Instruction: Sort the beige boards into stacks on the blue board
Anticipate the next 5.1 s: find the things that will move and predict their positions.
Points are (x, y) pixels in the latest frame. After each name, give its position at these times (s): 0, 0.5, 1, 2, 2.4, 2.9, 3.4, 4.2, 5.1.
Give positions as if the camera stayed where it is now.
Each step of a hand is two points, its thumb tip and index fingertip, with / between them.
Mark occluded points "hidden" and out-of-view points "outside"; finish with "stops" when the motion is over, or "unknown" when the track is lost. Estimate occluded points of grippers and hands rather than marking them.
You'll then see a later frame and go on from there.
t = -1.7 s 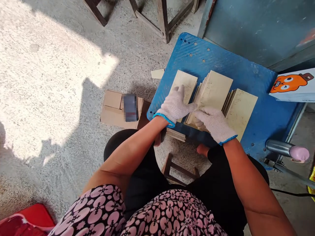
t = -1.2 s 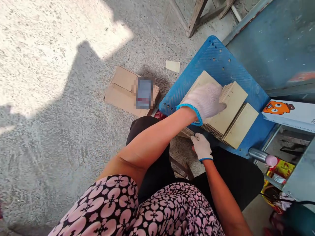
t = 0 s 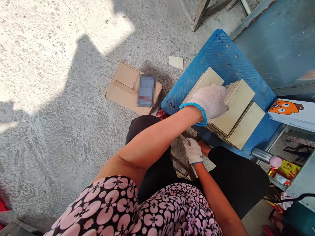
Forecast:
beige rectangular board: (184, 138) (184, 138) (225, 110) (201, 95) (202, 94) (215, 89) stops
left hand: (225, 108)/(220, 98) (218, 112)/(211, 104) (224, 98)/(220, 105) (198, 82)/(195, 87) (198, 86)/(193, 88) (217, 88)/(212, 79) (224, 86)/(226, 78) (226, 88)/(225, 84) (222, 97)/(217, 100)
right hand: (185, 142)/(185, 139) (196, 139)/(194, 137) (260, 103)/(259, 105) (262, 100)/(246, 104) (255, 99)/(240, 104) (228, 109)/(225, 115) (190, 138)/(189, 132) (182, 143)/(184, 134) (211, 128)/(208, 126)

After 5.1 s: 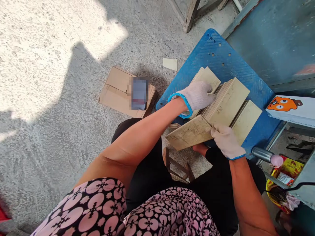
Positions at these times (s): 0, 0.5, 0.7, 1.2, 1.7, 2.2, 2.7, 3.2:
beige rectangular board: (190, 133) (218, 97) (210, 85) (202, 89) (196, 92) (198, 94) (199, 91) (199, 91)
left hand: (214, 96)/(210, 99) (212, 84)/(211, 92) (200, 72)/(202, 79) unknown
right hand: (206, 128)/(203, 127) (256, 80)/(257, 82) (262, 82)/(252, 90) (251, 101)/(245, 104) (251, 104)/(243, 107) (239, 104)/(237, 113) (237, 104)/(234, 113) (237, 104)/(230, 111)

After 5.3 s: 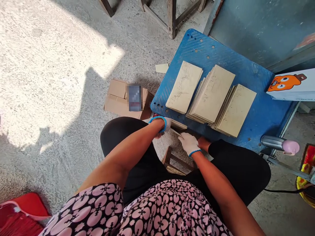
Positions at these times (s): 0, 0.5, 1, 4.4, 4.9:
beige rectangular board: (176, 132) (179, 133) (197, 102) (184, 84) (184, 84)
beige rectangular board: hidden hidden hidden (174, 127) (178, 120)
right hand: (180, 138)/(181, 139) (192, 129)/(195, 134) unknown

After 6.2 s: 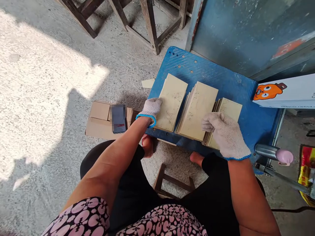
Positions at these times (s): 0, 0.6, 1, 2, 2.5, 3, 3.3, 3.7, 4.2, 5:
beige rectangular board: hidden hidden (167, 143) (160, 150) (177, 114) (171, 105) (169, 102) stops
left hand: (161, 100)/(163, 103) (166, 106)/(164, 101) (172, 107)/(174, 107) (166, 118)/(165, 120) (173, 111)/(165, 117) unknown
right hand: (208, 115)/(206, 119) (190, 126)/(191, 133) (173, 149)/(178, 147) (173, 148)/(176, 152) (204, 106)/(206, 110) (193, 117)/(191, 118) (195, 117)/(192, 119) (190, 122)/(187, 124) (184, 126)/(182, 128) (185, 130)/(183, 127)

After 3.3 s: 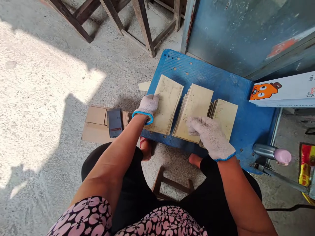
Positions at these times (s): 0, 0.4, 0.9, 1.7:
left hand: (157, 97)/(157, 102) (165, 104)/(154, 100) (174, 109)/(154, 91) (174, 113)/(160, 93)
right hand: (190, 120)/(187, 122) (185, 125)/(182, 127) (180, 129)/(178, 131) (180, 133)/(179, 129)

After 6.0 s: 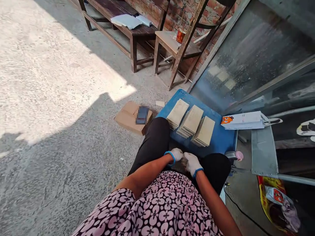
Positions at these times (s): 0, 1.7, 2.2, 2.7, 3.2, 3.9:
left hand: (183, 155)/(183, 158) (194, 119)/(190, 118) (194, 117)/(189, 117) (192, 118)/(189, 118) (192, 119)/(189, 119) (192, 123)/(187, 121)
right hand: (182, 153)/(184, 154) (198, 119)/(198, 122) (197, 117)/(196, 120) unknown

